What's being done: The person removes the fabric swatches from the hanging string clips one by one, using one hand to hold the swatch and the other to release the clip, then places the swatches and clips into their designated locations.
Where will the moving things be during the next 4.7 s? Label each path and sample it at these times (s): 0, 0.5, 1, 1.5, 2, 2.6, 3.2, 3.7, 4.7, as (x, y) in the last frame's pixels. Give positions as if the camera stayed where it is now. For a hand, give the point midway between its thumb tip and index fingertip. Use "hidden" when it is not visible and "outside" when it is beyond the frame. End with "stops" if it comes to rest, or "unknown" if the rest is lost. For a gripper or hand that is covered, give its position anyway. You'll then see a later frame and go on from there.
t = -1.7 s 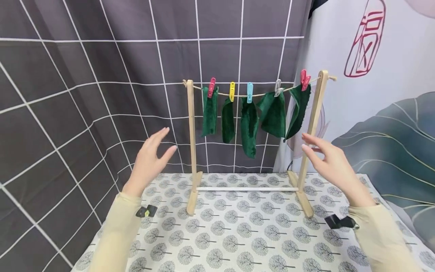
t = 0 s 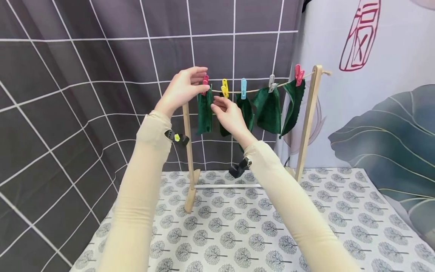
red clothespin: (205, 82) (204, 86) (204, 88) (203, 89) (203, 88) (204, 79) (205, 81) (197, 92) (171, 153)
green fabric swatch: (205, 113) (204, 114) (205, 115) (205, 115) (204, 115) (206, 113) (218, 134) (229, 148) (260, 173)
left hand: (211, 76) (209, 78) (209, 79) (207, 76) (207, 73) (207, 63) (208, 66) (197, 81) (172, 145)
right hand: (214, 101) (211, 107) (214, 107) (214, 107) (213, 106) (214, 109) (218, 118) (226, 133) (260, 159)

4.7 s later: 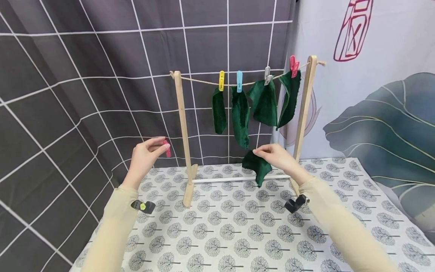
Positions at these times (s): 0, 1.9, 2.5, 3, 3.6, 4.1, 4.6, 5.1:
red clothespin: (167, 149) (165, 177) (168, 182) (172, 185) (176, 188) stops
green fabric swatch: (258, 166) hidden (325, 189) (317, 194) (316, 197) (313, 197) stops
left hand: (168, 141) (166, 177) (170, 182) (176, 185) (178, 187) stops

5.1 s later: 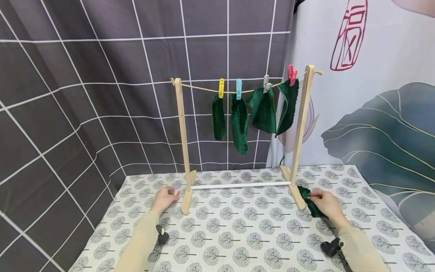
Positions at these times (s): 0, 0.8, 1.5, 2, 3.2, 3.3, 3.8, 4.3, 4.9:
green fabric swatch: (311, 203) (313, 205) (332, 217) stops
left hand: (178, 194) (177, 193) (173, 181) (175, 162) (187, 114) (188, 111) (207, 98) (221, 86) (226, 81)
right hand: (315, 197) (315, 194) (311, 179) (296, 157) (252, 137) (250, 136) (240, 127) (233, 119) (228, 115)

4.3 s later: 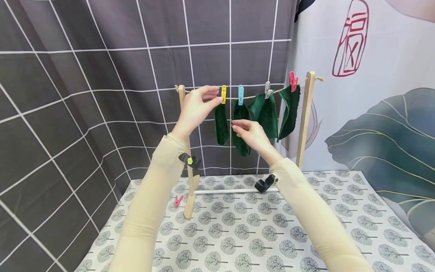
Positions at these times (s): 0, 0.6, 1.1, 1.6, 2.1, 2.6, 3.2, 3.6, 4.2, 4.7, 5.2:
yellow clothespin: (224, 94) (224, 94) (224, 95) (224, 95) (224, 94) (220, 91) (203, 100) (187, 106) (160, 117) (147, 127) (147, 146)
narrow green fabric swatch: (222, 124) (222, 124) (221, 124) (223, 125) (224, 125) (227, 136) (230, 149) (237, 159) (267, 153) (297, 152) (322, 162)
left hand: (223, 92) (228, 87) (229, 88) (229, 86) (229, 83) (222, 79) (204, 91) (188, 98) (163, 108) (150, 120) (149, 142)
right hand: (235, 123) (230, 120) (227, 118) (229, 119) (230, 119) (231, 125) (234, 140) (241, 145) (274, 140) (308, 139) (332, 149)

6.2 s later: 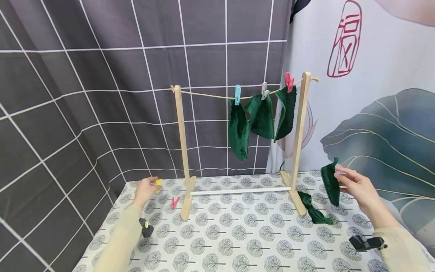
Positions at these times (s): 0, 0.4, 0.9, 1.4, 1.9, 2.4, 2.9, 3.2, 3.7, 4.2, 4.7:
yellow clothespin: (159, 184) (161, 191) (162, 195) (163, 196) stops
narrow green fabric swatch: (331, 184) (328, 191) (324, 199) (322, 203) (327, 204) (329, 205) (327, 205) (327, 205) (327, 205) (332, 204) (332, 204)
left hand: (160, 183) (162, 190) (164, 195) (165, 196) (165, 197) (165, 197) (165, 197) (165, 197) (165, 196) (163, 187) (180, 176)
right hand: (336, 171) (334, 181) (332, 189) (330, 194) (335, 195) (337, 196) (336, 197) (336, 197) (338, 197) (340, 185) (317, 167)

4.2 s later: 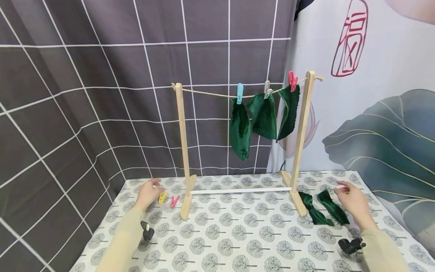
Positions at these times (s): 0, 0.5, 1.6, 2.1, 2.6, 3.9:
left hand: (163, 185) (180, 175) (205, 130) (221, 110) (230, 95) (241, 89)
right hand: (341, 186) (319, 168) (275, 158) (268, 149) (255, 145) (249, 124)

